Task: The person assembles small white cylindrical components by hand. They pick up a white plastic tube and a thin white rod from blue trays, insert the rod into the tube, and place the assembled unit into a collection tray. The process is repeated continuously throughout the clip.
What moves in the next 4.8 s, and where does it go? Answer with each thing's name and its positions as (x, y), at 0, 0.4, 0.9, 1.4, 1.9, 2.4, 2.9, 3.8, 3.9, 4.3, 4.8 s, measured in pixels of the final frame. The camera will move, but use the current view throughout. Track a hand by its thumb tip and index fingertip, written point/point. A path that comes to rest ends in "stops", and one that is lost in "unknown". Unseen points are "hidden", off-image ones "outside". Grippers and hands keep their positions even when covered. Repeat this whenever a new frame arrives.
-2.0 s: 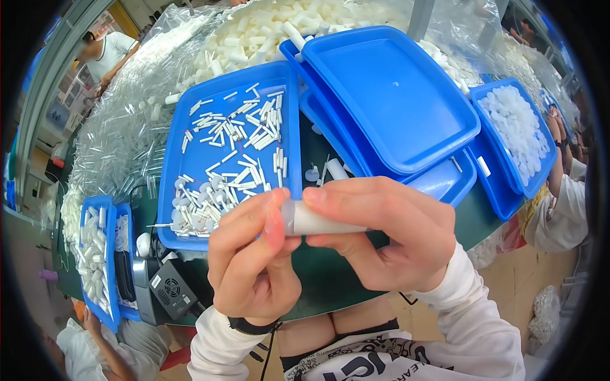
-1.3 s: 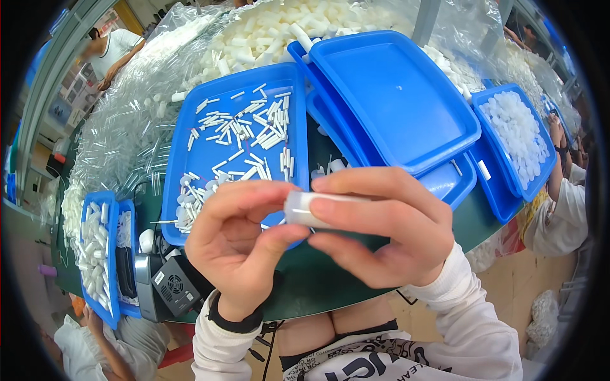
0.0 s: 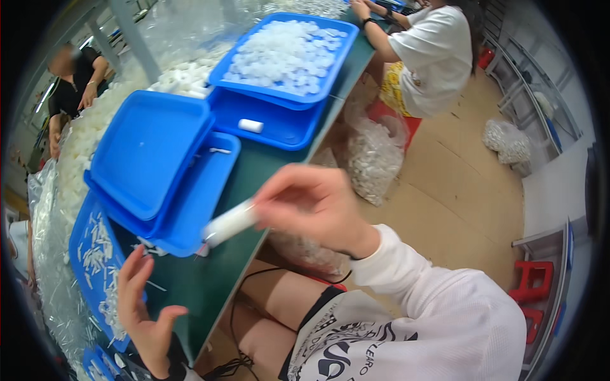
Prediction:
capped white cylinder assembly: (231, 223) (392, 116) hidden hidden hidden hidden hidden hidden hidden hidden hidden
white cylinder: hidden hidden (163, 241) (163, 241) (163, 241) (148, 250) (131, 262) (93, 248) (94, 254) (100, 244) (93, 265)
thin white rod with translucent cap: hidden hidden hidden hidden hidden hidden (112, 288) (100, 268) (101, 268) (101, 265) (93, 268)
left hand: (193, 312)/(147, 262) (154, 305)/(140, 283) (85, 313)/(84, 309) (100, 311)/(98, 307) (108, 322)/(106, 323) (94, 302)/(91, 300) (122, 294)/(114, 290) (101, 288)/(98, 271) (103, 284)/(97, 266) (109, 271)/(95, 261) (101, 275)/(88, 262)
right hand: (264, 213)/(260, 204) (395, 123)/(399, 119) (332, 239)/(327, 227) (299, 287)/(288, 268) (268, 309)/(255, 295) (158, 249)/(155, 245) (138, 261)/(128, 249) (100, 260)/(84, 246) (103, 265)/(86, 254) (100, 250)/(104, 244) (99, 268)/(89, 248)

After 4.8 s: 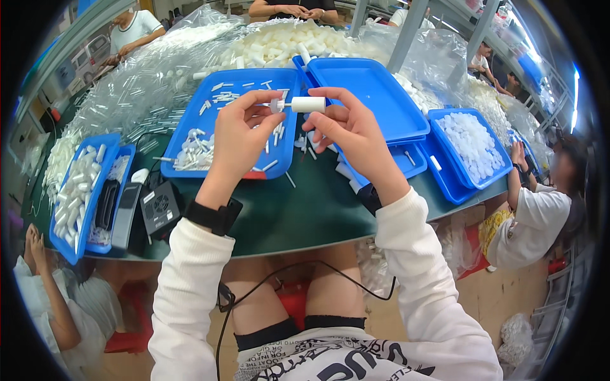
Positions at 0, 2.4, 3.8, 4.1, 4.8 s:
white cylinder: (308, 104) (279, 99) (311, 111) (317, 114) (324, 106)
thin white rod with translucent cap: (281, 105) (266, 107) (291, 110) (295, 113) (302, 105)
clear plastic tube: hidden (310, 69) (315, 112) (319, 115) (326, 106)
left hand: (281, 117)/(281, 96) (272, 101)/(270, 93) (290, 124)/(285, 99) (293, 126)/(291, 103) (301, 124)/(298, 93)
right hand: (317, 112)/(311, 94) (301, 79)/(296, 66) (316, 118)/(311, 95) (315, 121)/(311, 97) (319, 111)/(317, 95)

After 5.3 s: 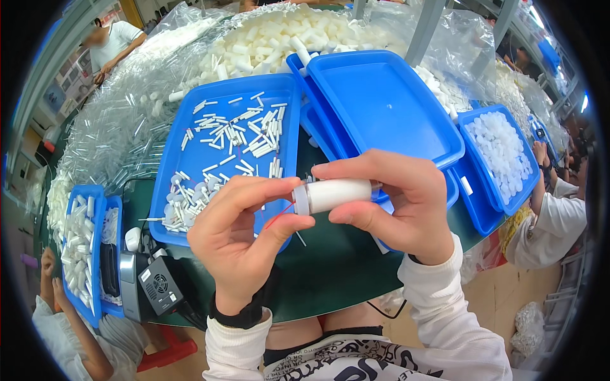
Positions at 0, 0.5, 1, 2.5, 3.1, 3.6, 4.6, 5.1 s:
white cylinder: (339, 194) (328, 213) (338, 197) (320, 186) (322, 183) (339, 180) (337, 203) (334, 207)
thin white rod with translucent cap: (301, 200) (300, 215) (301, 201) (301, 180) (304, 180) (304, 191) (297, 204) (295, 209)
clear plastic tube: (342, 194) (331, 213) (341, 197) (321, 187) (324, 184) (341, 181) (338, 203) (336, 207)
left hand: (308, 215)/(288, 180) (302, 228)/(285, 198) (299, 218)/(290, 186) (306, 203)/(299, 164) (313, 208)/(300, 167) (286, 210)/(285, 175) (292, 223)/(280, 186) (293, 233)/(277, 196)
right hand: (334, 209)/(326, 173) (333, 218)/(325, 198) (335, 211)/(328, 171) (335, 194)/(327, 171) (342, 189)/(333, 171) (341, 195)/(330, 181) (327, 221)/(331, 181) (329, 224)/(328, 186)

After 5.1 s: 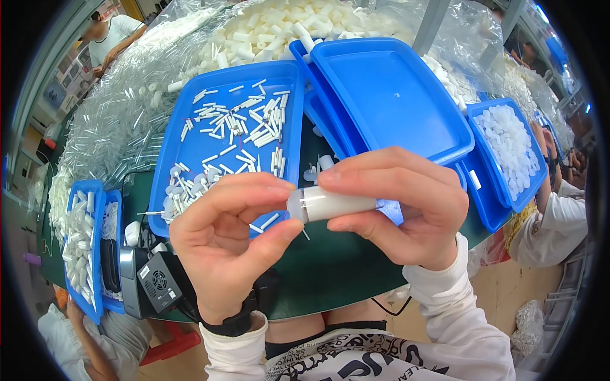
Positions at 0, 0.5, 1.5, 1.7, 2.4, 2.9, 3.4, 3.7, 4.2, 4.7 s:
white cylinder: (340, 203) (294, 247) (273, 267) (281, 256) (276, 252) (346, 196) (375, 314) (342, 313) (338, 304) (350, 320)
thin white rod with translucent cap: (296, 205) (261, 252) (249, 269) (247, 262) (252, 252) (304, 198) (358, 308) (339, 306) (337, 298) (345, 315)
clear plastic tube: (342, 203) (297, 247) (274, 267) (284, 256) (277, 252) (349, 195) (376, 315) (342, 313) (338, 304) (350, 320)
left hand: (294, 231)/(276, 190) (197, 173)/(267, 199) (202, 167)/(270, 223) (205, 158)/(267, 209) (222, 162)/(262, 215) (295, 220)/(279, 174) (338, 325)/(350, 292) (336, 350)/(330, 341) (326, 307)/(337, 302) (337, 314)/(352, 304)
right hand: (334, 221)/(333, 180) (301, 260)/(292, 236) (286, 272)/(266, 253) (290, 269)/(272, 245) (288, 261)/(273, 241) (344, 225)/(336, 169) (371, 329)/(361, 305) (344, 323)/(330, 316) (339, 311)/(327, 310) (347, 324)/(349, 313)

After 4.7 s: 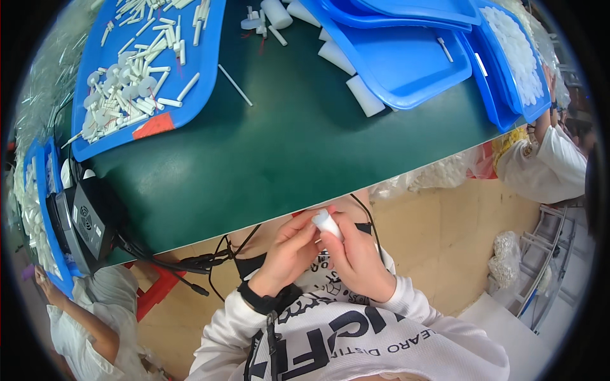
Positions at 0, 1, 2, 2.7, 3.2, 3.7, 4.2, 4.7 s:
white cylinder: (328, 226) (326, 214) (318, 217) (348, 228) (474, 185) hidden hidden hidden
thin white rod with translucent cap: (320, 218) (322, 204) (318, 199) (360, 220) hidden hidden hidden hidden
clear plastic tube: (328, 226) (326, 214) (318, 219) (346, 230) (474, 185) hidden hidden hidden
left hand: (310, 218)/(329, 203) (311, 213)/(330, 201) (310, 205)/(321, 199) (327, 239)/(320, 223) (352, 251)/(357, 220) (382, 345)/(392, 227) (76, 73)/(75, 76) (79, 66)/(76, 70)
right hand: (324, 232)/(325, 216) (317, 221)/(326, 209) (326, 209)/(300, 219) (370, 241)/(366, 206) (479, 191)/(477, 185) (474, 162)/(469, 163) (441, 238)/(431, 191) (422, 55)/outside

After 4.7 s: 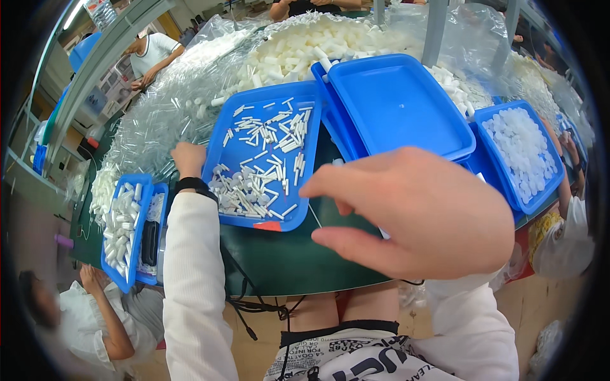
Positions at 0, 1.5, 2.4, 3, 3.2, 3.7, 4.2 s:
white cylinder: hidden hidden (332, 156) (332, 101) (352, 70) (363, 94) (362, 89)
thin white rod with translucent cap: hidden hidden hidden (244, 102) (271, 105) (286, 126) (284, 95)
clear plastic tube: hidden hidden hidden hidden (195, 150) (197, 153) (202, 139)
left hand: (196, 146)/(193, 147) (226, 140)/(220, 138) (250, 176)/(245, 167) (226, 122)/(226, 118) (245, 131)/(238, 111) (268, 154)/(261, 119) (262, 114)/(239, 82)
right hand: (342, 237)/(330, 199) (347, 183)/(347, 172) (328, 177)/(323, 150) (332, 123)/(328, 80) (347, 92)/(348, 48) (354, 121)/(366, 66) (360, 99)/(356, 65)

